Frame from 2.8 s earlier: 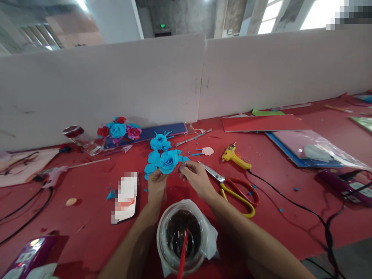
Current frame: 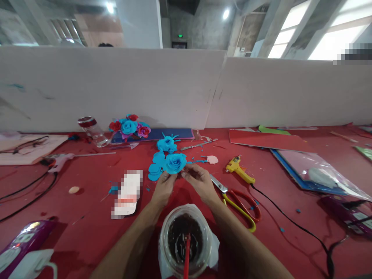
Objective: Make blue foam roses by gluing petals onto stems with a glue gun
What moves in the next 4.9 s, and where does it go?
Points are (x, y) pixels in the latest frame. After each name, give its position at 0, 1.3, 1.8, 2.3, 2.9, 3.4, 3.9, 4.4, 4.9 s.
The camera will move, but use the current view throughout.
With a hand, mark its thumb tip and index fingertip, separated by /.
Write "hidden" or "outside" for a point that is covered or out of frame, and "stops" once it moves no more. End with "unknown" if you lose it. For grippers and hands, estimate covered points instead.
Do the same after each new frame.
blue foam rose on a stem: (175, 163) (148, 160) (144, 160) (144, 160) (166, 161) (169, 164) stops
blue foam petal: hidden hidden hidden (166, 167) (181, 169) (184, 176) (185, 178) stops
left hand: (179, 171)/(181, 170) (152, 165)/(152, 170) (149, 166)/(151, 172) (150, 164)/(152, 171) (179, 170)/(175, 166) (182, 174)/(179, 170) (183, 176)/(181, 172) (179, 174)/(178, 172) unknown
right hand: (183, 174)/(181, 169) (187, 171)/(181, 168) (164, 168)/(165, 168) (165, 159)/(164, 160) (184, 173)/(183, 174) (187, 173)/(189, 175) (190, 174)/(190, 178) (194, 176)/(191, 178) (194, 172)/(192, 171)

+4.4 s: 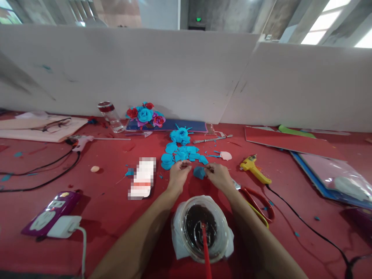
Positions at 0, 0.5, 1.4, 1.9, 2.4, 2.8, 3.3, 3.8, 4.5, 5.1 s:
yellow glue gun: (253, 167) (253, 167) (252, 166) (252, 165) (258, 150) (235, 163) (222, 168) (220, 168) (222, 165) (220, 172)
right hand: (206, 169)/(203, 171) (207, 166)/(205, 164) (253, 171)/(259, 166) (251, 171)/(257, 165) (249, 157)/(249, 155) (233, 168)/(232, 176) (221, 173)/(226, 182) (218, 174)/(222, 181) (219, 169)/(225, 178) (217, 180)/(219, 175)

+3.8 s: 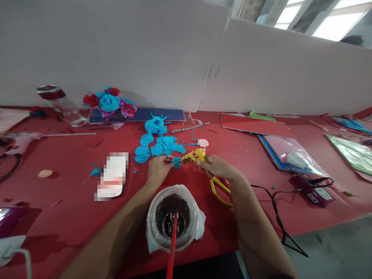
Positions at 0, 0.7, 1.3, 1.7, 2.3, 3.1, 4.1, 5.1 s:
yellow glue gun: (196, 156) (198, 153) (197, 159) (202, 154) (197, 158) hidden (196, 161) (225, 150)
right hand: (193, 161)/(198, 168) (194, 157)/(200, 165) (193, 167)/(196, 163) (199, 162)/(199, 161) (193, 166)/(199, 166) unknown

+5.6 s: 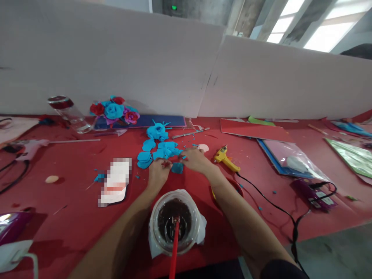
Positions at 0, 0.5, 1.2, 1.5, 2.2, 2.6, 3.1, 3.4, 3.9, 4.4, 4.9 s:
blue foam rose on a stem: (166, 150) (161, 147) (161, 157) (166, 159) (175, 167) (182, 173) (159, 148) (163, 150) (168, 150) (170, 151) (173, 151)
blue foam petal: (177, 167) (177, 155) (187, 151) (186, 150) (187, 150) (182, 153) (189, 150) (184, 151) stops
left hand: (171, 164)/(171, 164) (163, 155)/(169, 157) (170, 159)/(168, 161) (173, 161)/(172, 165) unknown
right hand: (184, 159)/(181, 159) (177, 152)/(176, 152) (194, 148)/(192, 147) (193, 148)/(190, 149) (195, 147)/(192, 148) (191, 150)/(187, 153) (197, 146)/(192, 147) (193, 148)/(187, 149) (189, 151)/(183, 150) stops

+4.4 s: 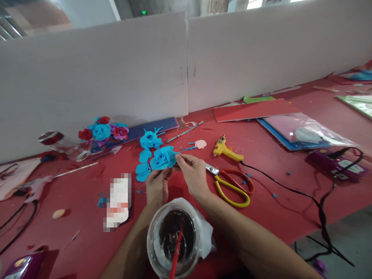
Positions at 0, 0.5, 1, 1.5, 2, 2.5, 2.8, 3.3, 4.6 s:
right hand: (177, 155)/(171, 155) (176, 157)/(171, 156) (168, 167)/(169, 163) (168, 166)/(165, 164) (167, 167)/(162, 163) (169, 165)/(165, 162) (173, 162)/(170, 161) (170, 163)/(169, 165) (167, 172)/(159, 168)

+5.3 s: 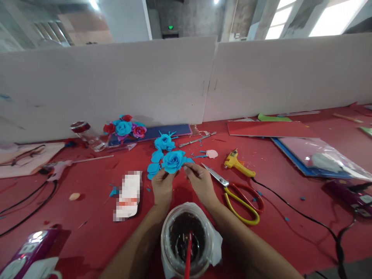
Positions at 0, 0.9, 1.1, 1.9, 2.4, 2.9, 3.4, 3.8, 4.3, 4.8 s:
blue foam rose on a stem: (174, 161) (173, 160) (174, 160) (176, 161) (177, 161) (177, 163) (176, 165) (172, 160) (175, 164) (176, 174)
right hand: (185, 168)/(180, 168) (192, 163)/(190, 169) (187, 167)/(183, 166) (184, 167)/(181, 167) (183, 169)/(179, 168) (184, 172)/(181, 173) (182, 173)/(179, 176) (182, 172)/(180, 176) (184, 172)/(183, 173) (181, 175)/(184, 166)

